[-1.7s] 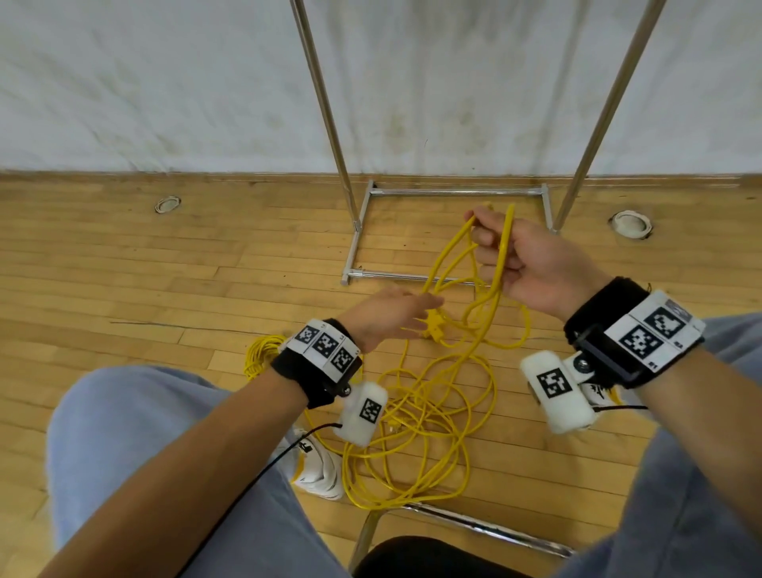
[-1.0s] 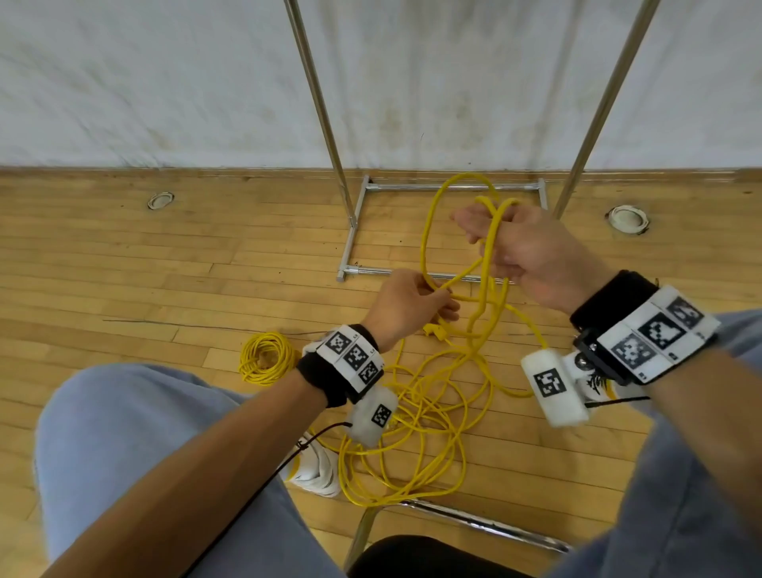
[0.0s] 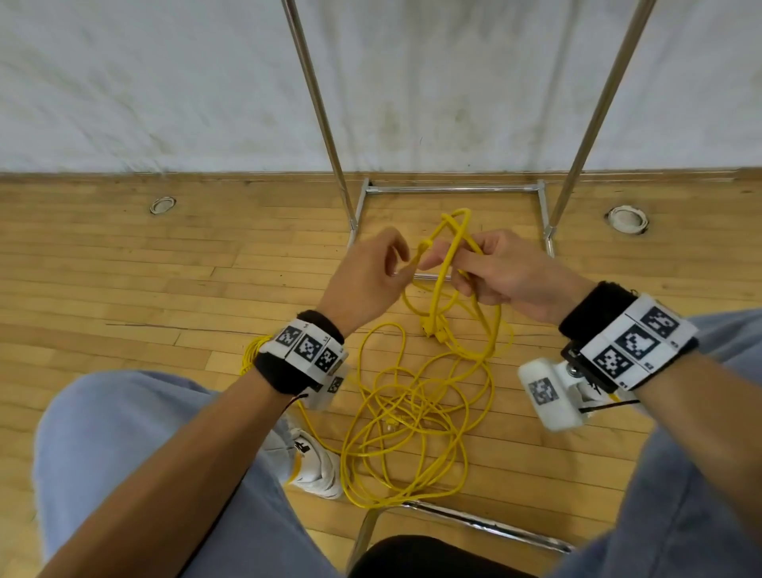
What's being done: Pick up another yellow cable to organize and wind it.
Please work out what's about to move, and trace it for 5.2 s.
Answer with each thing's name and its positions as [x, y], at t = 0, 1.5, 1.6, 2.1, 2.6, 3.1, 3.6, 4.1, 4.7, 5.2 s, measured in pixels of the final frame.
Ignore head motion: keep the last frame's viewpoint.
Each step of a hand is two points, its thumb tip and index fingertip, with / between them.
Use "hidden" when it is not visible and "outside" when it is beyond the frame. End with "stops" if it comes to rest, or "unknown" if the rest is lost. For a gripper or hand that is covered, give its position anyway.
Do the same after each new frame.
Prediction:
left hand: [415, 265]/[400, 258] [429, 282]/[429, 270] [429, 292]/[433, 288] [446, 290]/[451, 282] [392, 200]/[402, 210] [406, 202]/[411, 208] [419, 281]/[412, 293] [387, 169]/[405, 182] [434, 318]/[426, 290] [428, 251]/[419, 258]
right hand: [442, 244]/[423, 263] [442, 227]/[451, 245] [448, 221]/[439, 241] [450, 223]/[439, 239] [438, 243]/[471, 247] [419, 243]/[421, 266] [430, 222]/[427, 235] [413, 272]/[421, 279] [428, 239]/[428, 262] [468, 212]/[463, 220]

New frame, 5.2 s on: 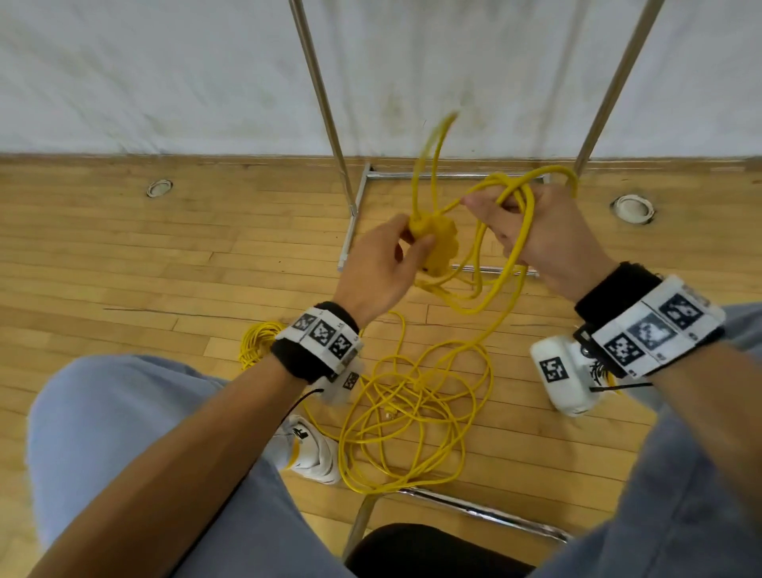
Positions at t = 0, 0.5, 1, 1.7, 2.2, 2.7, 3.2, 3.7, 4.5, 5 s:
long loose yellow extension cable: [419, 381] [418, 384] [412, 390] [416, 395] [426, 388] [416, 392] [419, 394] [418, 397] [414, 396] [419, 390]
left hand: [430, 238]/[421, 245] [368, 195]/[380, 220] [334, 176]/[360, 168] [322, 257]/[318, 273] [434, 289]/[428, 311] [338, 244]/[341, 273] [355, 245]/[371, 287] [395, 267]/[390, 283] [380, 278]/[406, 299] [414, 253]/[426, 256]
right hand: [473, 197]/[467, 205] [491, 191]/[485, 202] [486, 261]/[489, 263] [498, 236]/[495, 252] [442, 258]/[458, 276] [445, 279]/[419, 268] [438, 253]/[480, 303] [446, 242]/[426, 281] [434, 264]/[414, 254] [426, 265]/[408, 297]

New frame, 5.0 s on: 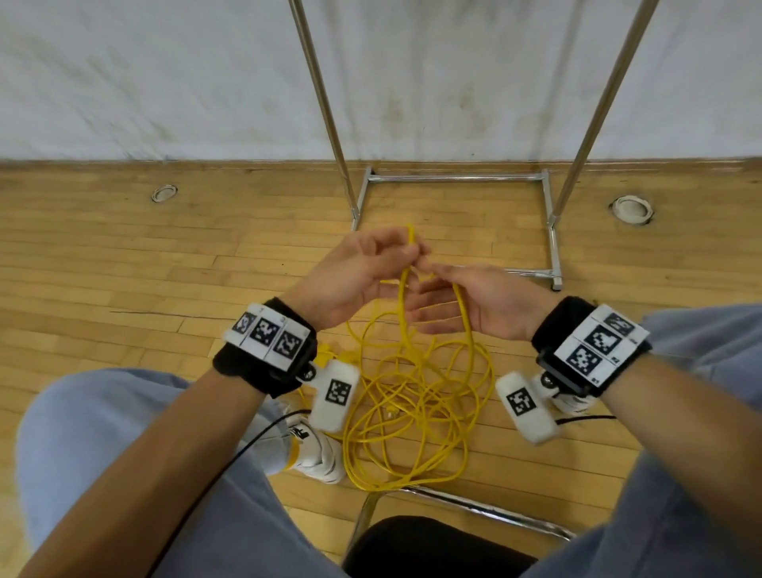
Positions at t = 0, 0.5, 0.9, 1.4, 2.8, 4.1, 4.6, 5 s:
long loose yellow extension cable: [419, 384] [420, 388] [426, 388] [417, 390] [396, 394] [407, 384] stops
left hand: [413, 251]/[425, 253] [395, 257]/[420, 291] [411, 258]/[426, 268] [406, 286]/[404, 300] [392, 244]/[405, 266] [386, 272]/[403, 320] [371, 236]/[382, 236] [369, 227]/[393, 219]
right hand: [426, 263]/[408, 294] [430, 262]/[421, 262] [408, 326]/[390, 324] [398, 326]/[386, 338] [395, 359]/[404, 404] [432, 236]/[417, 280] [389, 346]/[379, 343] [430, 243]/[451, 230]

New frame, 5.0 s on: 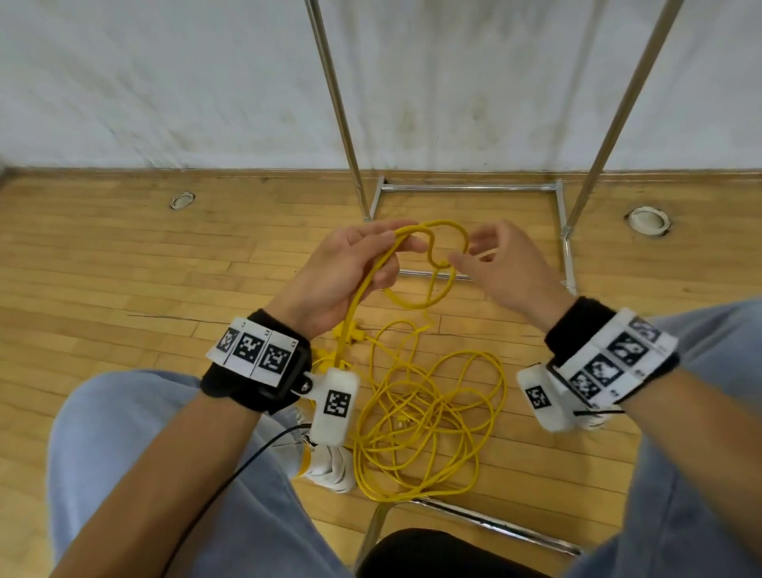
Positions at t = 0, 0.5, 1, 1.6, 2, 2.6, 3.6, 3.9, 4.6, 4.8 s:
long loose yellow extension cable: [419, 393] [418, 402] [409, 399] [409, 401] [429, 402] [483, 407] [445, 392] [459, 381] [443, 386] [437, 395]
left hand: [387, 238]/[410, 230] [355, 218]/[386, 203] [337, 229]/[372, 212] [354, 220]/[367, 194] [419, 278]/[398, 264] [438, 453]/[440, 460] [422, 352]/[415, 349] [462, 339]/[458, 339] [480, 257]/[470, 268] [459, 228]/[444, 238]
right hand: [447, 254]/[467, 242] [435, 283]/[420, 291] [434, 211]/[443, 198] [383, 333]/[370, 330] [445, 234]/[428, 240] [521, 176]/[515, 194] [526, 306]/[514, 295] [519, 335]/[504, 332] [476, 273]/[491, 283] [479, 222]/[469, 249]

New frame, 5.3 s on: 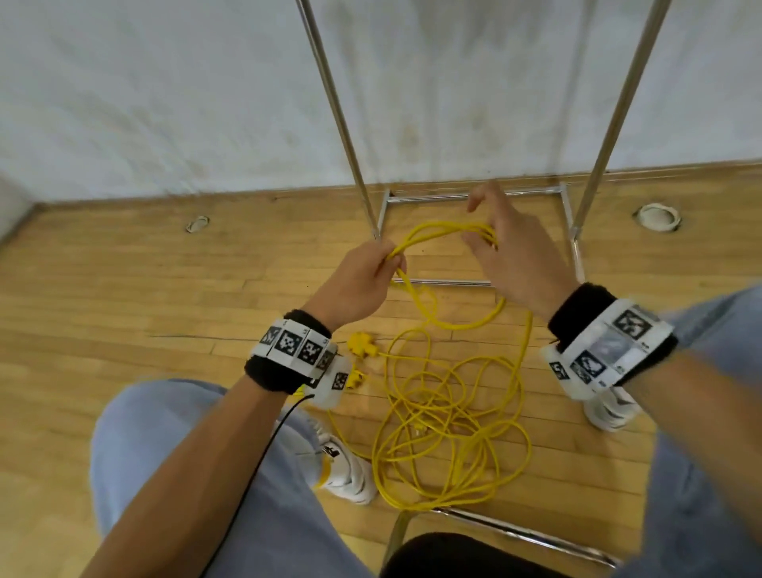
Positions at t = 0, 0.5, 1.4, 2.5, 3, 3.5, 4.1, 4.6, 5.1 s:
left hand: [393, 254]/[400, 271] [411, 266]/[420, 281] [419, 298]/[418, 297] [434, 278]/[427, 296] [405, 253]/[441, 292] [432, 295]/[434, 293] [444, 329]/[450, 331] [403, 223]/[441, 260] [448, 279]/[445, 291]
right hand: [466, 232]/[471, 214] [411, 298]/[421, 310] [436, 264]/[428, 287] [428, 274]/[429, 284] [442, 268]/[432, 262] [438, 288]/[435, 285] [459, 234]/[452, 238] [421, 277]/[412, 278] [436, 250]/[430, 273]

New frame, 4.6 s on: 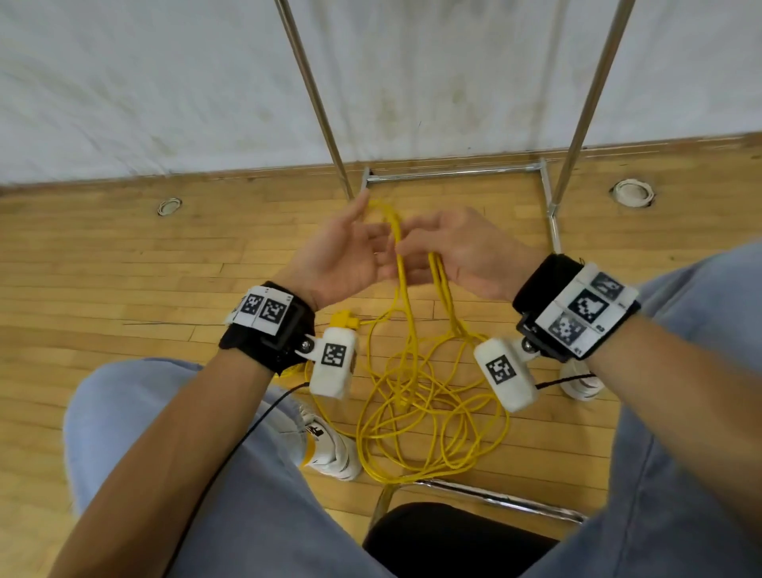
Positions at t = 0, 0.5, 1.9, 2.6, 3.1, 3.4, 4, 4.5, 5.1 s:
long loose yellow extension cable: [417, 381] [418, 384] [432, 387] [422, 386] [425, 384] [422, 384] [419, 382] [412, 384] [403, 388]
left hand: [376, 198]/[415, 235] [422, 255]/[419, 267] [431, 307]/[443, 317] [395, 251]/[393, 264] [425, 280]/[431, 279] [369, 218]/[372, 234] [350, 208]/[364, 223] [363, 215]/[393, 237] [378, 234]/[351, 252]
right hand: [394, 252]/[386, 254] [410, 225]/[404, 249] [437, 241]/[430, 251] [407, 263]/[401, 274] [418, 263]/[422, 282] [423, 270]/[416, 278] [438, 304]/[432, 289] [430, 288]/[423, 300] [395, 309]/[397, 316]

